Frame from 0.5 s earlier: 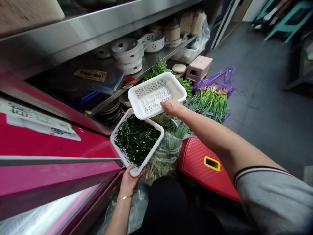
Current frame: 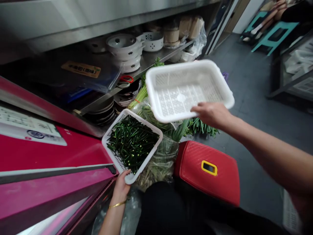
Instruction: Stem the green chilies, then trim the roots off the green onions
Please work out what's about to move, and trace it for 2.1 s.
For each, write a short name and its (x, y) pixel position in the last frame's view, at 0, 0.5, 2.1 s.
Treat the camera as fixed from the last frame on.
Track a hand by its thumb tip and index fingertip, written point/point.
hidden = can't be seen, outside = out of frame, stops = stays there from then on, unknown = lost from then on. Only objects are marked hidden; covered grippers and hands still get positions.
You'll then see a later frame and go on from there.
empty white plastic basket: (188, 90) (165, 84) hidden
right hand: (197, 112)/(195, 114) (159, 108)/(162, 103) unknown

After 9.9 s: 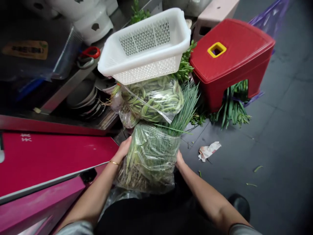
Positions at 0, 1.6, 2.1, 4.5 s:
empty white plastic basket: (145, 47) (155, 63) (121, 65) (156, 97)
bagged bunch of green onions: (153, 151) (203, 152) (203, 155) (231, 151)
left hand: (133, 136)/(134, 141) (152, 98)/(141, 95) (125, 93)/(118, 91) (224, 126)/(219, 124)
right hand: (175, 145)/(168, 149) (226, 143)/(223, 136) (214, 156)/(211, 154) (260, 150)/(258, 150)

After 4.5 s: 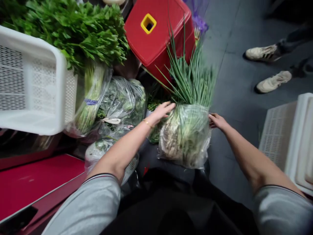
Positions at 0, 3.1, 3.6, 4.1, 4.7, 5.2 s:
bagged bunch of green onions: (187, 124) (211, 140) (258, 180) (181, 138) (178, 133) (178, 133)
left hand: (173, 104)/(172, 103) (180, 134)/(184, 136) unknown
right hand: (207, 116)/(207, 116) (230, 155)/(223, 152) outside/(256, 206) (194, 166)/(193, 164) (175, 125)/(173, 124) (192, 127)/(191, 128)

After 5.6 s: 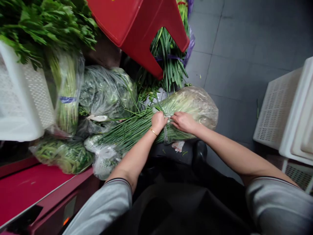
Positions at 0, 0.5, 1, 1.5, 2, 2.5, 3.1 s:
left hand: (167, 116)/(164, 116) (152, 111)/(152, 112) (90, 149)/(91, 147) (176, 125)/(174, 128) (172, 125)/(169, 126) (169, 127)/(167, 125) (167, 125)/(166, 126)
right hand: (172, 121)/(172, 116) (191, 122)/(195, 125) (165, 121)/(169, 119) (177, 130)/(177, 134) (181, 121)/(178, 118) (173, 116)/(171, 111) (173, 133)/(170, 133)

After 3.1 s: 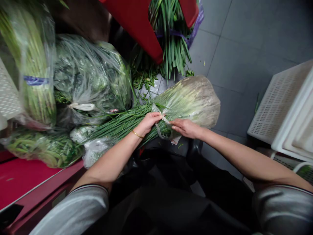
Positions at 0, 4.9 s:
left hand: (165, 117)/(164, 119) (193, 164)/(204, 160)
right hand: (172, 126)/(168, 126) (197, 158)/(203, 155)

